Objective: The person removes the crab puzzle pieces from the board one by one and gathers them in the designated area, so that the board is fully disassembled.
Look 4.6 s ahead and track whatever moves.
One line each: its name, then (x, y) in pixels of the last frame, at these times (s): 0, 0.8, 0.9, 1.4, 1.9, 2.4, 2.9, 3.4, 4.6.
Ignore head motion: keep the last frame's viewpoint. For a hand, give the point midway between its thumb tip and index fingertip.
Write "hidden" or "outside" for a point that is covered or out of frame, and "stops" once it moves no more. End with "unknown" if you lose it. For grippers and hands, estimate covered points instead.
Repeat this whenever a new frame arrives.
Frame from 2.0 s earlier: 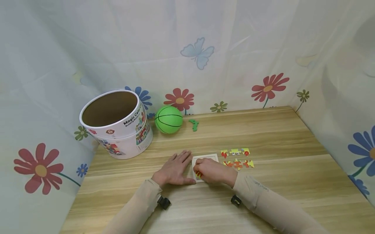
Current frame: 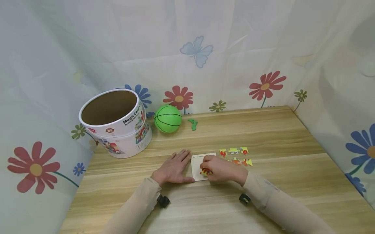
yellow puzzle piece with red crab legs: (205, 172) (217, 172) (219, 172) (225, 176) (228, 177) (229, 179) (229, 180) (229, 180) hidden
right hand: (201, 171) (212, 172) (214, 172) (221, 175) (225, 177) (226, 179) (225, 179) (224, 178) (210, 172)

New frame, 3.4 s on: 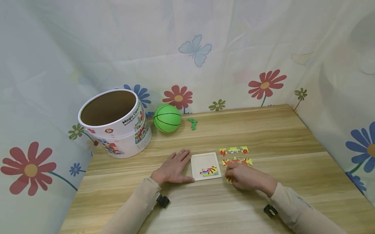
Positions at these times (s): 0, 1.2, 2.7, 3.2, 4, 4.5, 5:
right hand: (225, 178) (211, 172) (200, 172) (200, 172) (201, 171) (201, 170) (205, 168)

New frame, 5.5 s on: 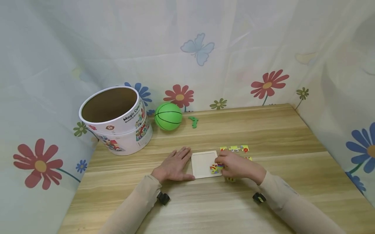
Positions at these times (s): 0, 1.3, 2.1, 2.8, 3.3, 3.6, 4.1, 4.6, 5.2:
puzzle piece with purple and red patch: (219, 166) (238, 173) (241, 176) (241, 177) (241, 177) hidden hidden hidden hidden
right hand: (216, 165) (235, 173) (238, 176) (236, 175) (236, 176) (234, 174) (223, 171) (216, 169) (209, 169)

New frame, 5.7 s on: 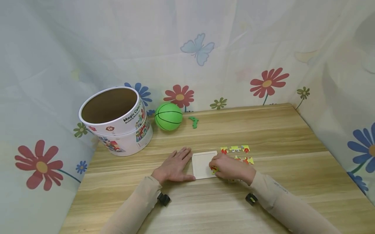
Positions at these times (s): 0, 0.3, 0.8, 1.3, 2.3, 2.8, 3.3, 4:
yellow puzzle piece with red stripes and blue corner: (214, 170) (214, 170) (214, 170) (215, 169) (233, 166) (243, 168) (250, 171) (252, 174)
right hand: (209, 169) (208, 169) (208, 169) (209, 168) (228, 166) (237, 167) (244, 171) (247, 173)

